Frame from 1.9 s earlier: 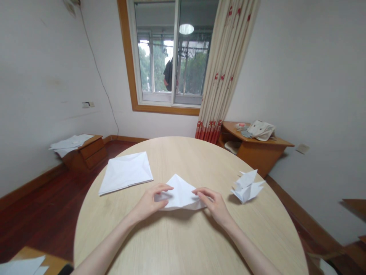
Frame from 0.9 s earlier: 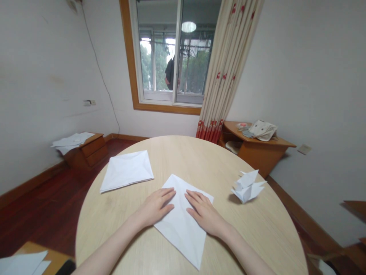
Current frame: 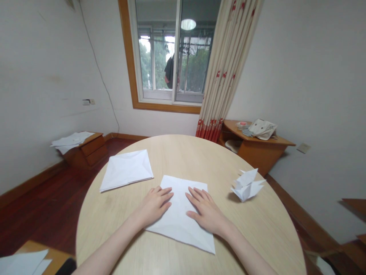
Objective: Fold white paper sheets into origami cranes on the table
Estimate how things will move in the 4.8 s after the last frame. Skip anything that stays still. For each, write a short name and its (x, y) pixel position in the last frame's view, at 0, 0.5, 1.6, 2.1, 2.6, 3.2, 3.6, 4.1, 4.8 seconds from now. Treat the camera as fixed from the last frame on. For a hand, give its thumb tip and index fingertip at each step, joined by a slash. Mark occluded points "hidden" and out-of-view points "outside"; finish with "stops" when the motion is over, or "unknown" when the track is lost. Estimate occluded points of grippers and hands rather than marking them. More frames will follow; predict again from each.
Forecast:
white square paper sheet: (181, 211) (182, 205) (186, 203) (183, 193) (185, 194) (183, 186) (182, 185) (181, 187) (175, 196)
left hand: (170, 203)/(175, 195) (170, 203)/(177, 197) (167, 216)/(178, 204) (171, 203)/(175, 201) (169, 195)/(169, 195) (170, 192)/(168, 181) (170, 191)/(170, 177) (174, 199)/(180, 189) (183, 231)/(180, 207)
right hand: (187, 213)/(184, 194) (192, 203)/(187, 194) (196, 231)/(189, 198) (195, 227)/(188, 199) (196, 200)/(195, 198) (197, 191)/(197, 178) (195, 190)/(194, 179) (191, 195)/(184, 187) (183, 215)/(178, 199)

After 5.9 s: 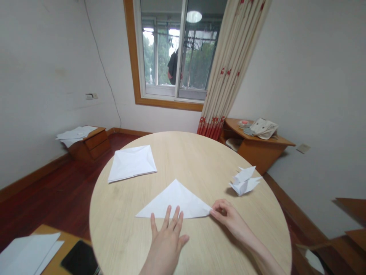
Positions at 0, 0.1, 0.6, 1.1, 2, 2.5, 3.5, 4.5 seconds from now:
white square paper sheet: (176, 201) (175, 201) (175, 200) (176, 201) (179, 189) stops
left hand: (185, 233)/(187, 213) (185, 233)/(186, 213) (185, 231)/(186, 213) (174, 219)/(177, 209) (178, 196)/(179, 183) (168, 197)/(172, 184) (155, 197)/(164, 180) (177, 189)/(173, 176)
right hand: (210, 209)/(213, 214) (210, 209)/(213, 214) (208, 208)/(206, 206) (184, 211)/(180, 196) (181, 195)/(180, 183) (191, 196)/(189, 183) (204, 199)/(198, 181) (188, 191)/(188, 178)

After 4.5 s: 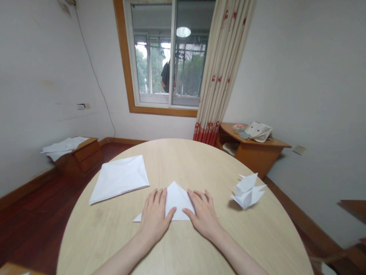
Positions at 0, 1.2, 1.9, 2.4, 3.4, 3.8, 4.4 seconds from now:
white square paper sheet: (177, 203) (179, 200) (179, 202) (180, 211) (179, 214) (182, 204) (182, 200)
left hand: (173, 206)/(167, 190) (168, 201)/(168, 185) (159, 191)/(161, 183) (157, 190)/(161, 196) (171, 213)/(177, 214) (187, 244)/(184, 220) (182, 231)/(180, 229)
right hand: (185, 208)/(185, 191) (196, 200)/(191, 187) (203, 195)/(198, 187) (203, 194)/(196, 189) (189, 213)/(181, 203) (191, 209)/(186, 200) (196, 215)/(189, 213)

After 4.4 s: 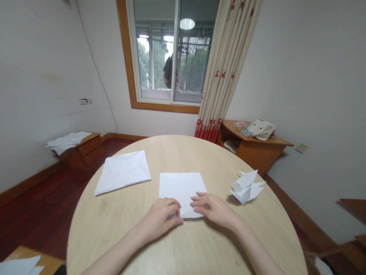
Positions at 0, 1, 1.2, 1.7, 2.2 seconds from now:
left hand: (182, 222)/(180, 220) (176, 209)/(176, 213) (176, 210)/(176, 213) (177, 212)/(177, 213) (174, 217)/(180, 211)
right hand: (195, 208)/(189, 206) (196, 199)/(195, 184) (194, 196)/(193, 179) (190, 197)/(192, 178) (187, 199)/(186, 181)

